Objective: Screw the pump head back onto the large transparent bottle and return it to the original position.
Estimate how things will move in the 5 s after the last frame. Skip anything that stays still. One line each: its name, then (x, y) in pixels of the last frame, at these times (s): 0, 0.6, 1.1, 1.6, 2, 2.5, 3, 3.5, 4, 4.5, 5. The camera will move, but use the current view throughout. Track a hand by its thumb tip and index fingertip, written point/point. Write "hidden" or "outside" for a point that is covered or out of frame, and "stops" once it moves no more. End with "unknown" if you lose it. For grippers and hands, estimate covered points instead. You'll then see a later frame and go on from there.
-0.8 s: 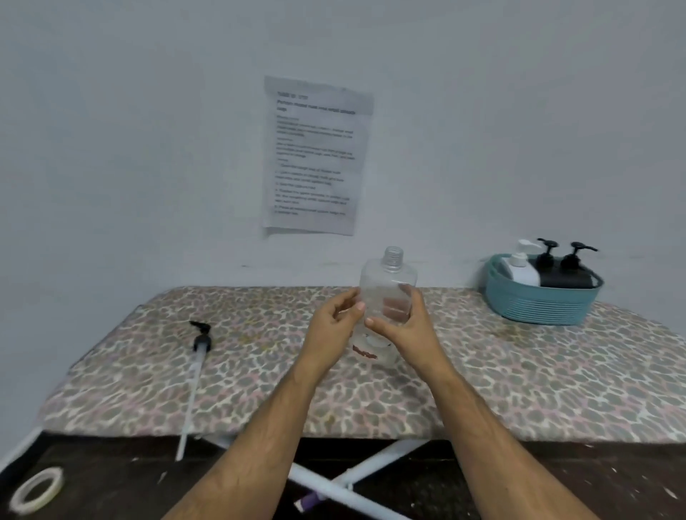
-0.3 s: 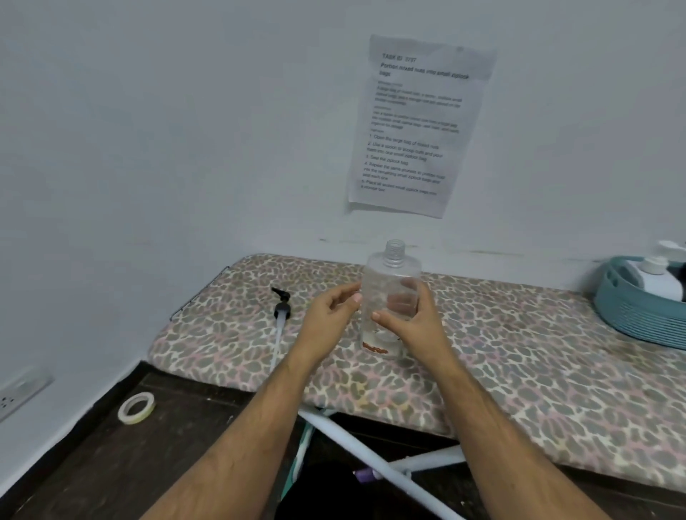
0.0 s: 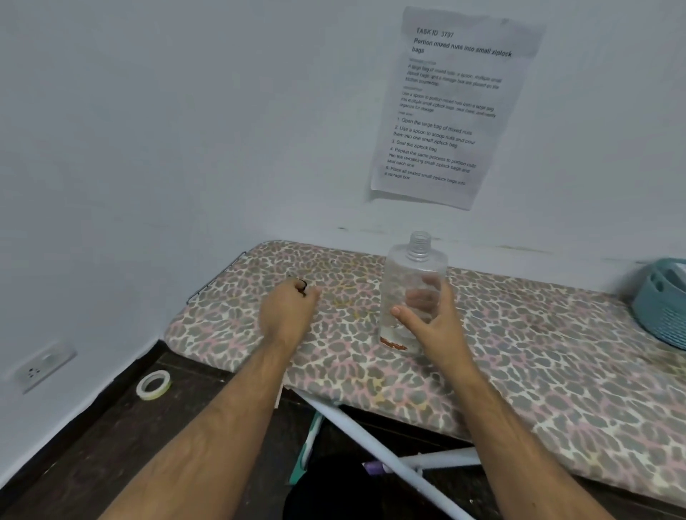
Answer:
black pump head with long tube: (300, 292) (326, 246) (371, 98) (402, 37) (412, 77) (425, 208) (422, 230) stops
left hand: (317, 282)/(305, 290) (342, 240)/(334, 255) (383, 96)/(383, 103) (409, 35)/(409, 42) (420, 72)/(414, 79) (432, 206)/(432, 203) (428, 232)/(429, 227) (423, 233)/(431, 232) (407, 228)/(427, 229) (440, 228)/(406, 199) (443, 227)/(426, 207)
right hand: (391, 307)/(420, 274) (391, 310)/(419, 276) (391, 310)/(420, 275) (393, 309)/(418, 277) (393, 310)/(418, 276) (393, 310)/(419, 275) (393, 310)/(417, 277) (434, 247)/(411, 249) (437, 249)/(411, 244) stops

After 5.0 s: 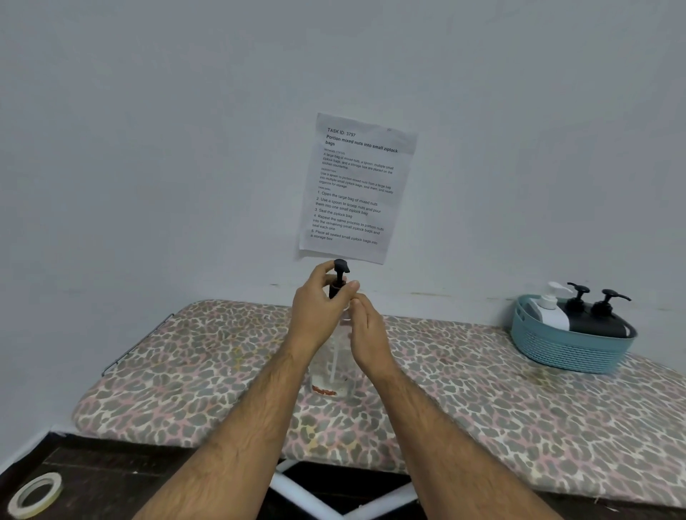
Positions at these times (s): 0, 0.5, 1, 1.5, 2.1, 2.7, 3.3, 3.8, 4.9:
large transparent bottle: (334, 348) (335, 349) (336, 349) (335, 349) (335, 348) (334, 348) (335, 348) (335, 346) (467, 298)
black pump head with long tube: (338, 287) (340, 291) (339, 289) (340, 290) (340, 290) (339, 291) (340, 291) (337, 290) (469, 256)
left hand: (356, 280)/(343, 264) (342, 281)/(340, 261) (339, 291)/(317, 254) (352, 289)/(318, 253) (351, 293)/(320, 254) (355, 290)/(348, 292) (346, 298)/(347, 290) (322, 348)/(314, 323) (453, 300)/(447, 289)
right hand: (357, 298)/(336, 293) (356, 299)/(335, 296) (355, 299)/(334, 296) (358, 300)/(337, 295) (357, 299)/(337, 298) (357, 300)/(337, 298) (356, 301)/(337, 299) (368, 296)/(361, 300) (488, 289)/(475, 293)

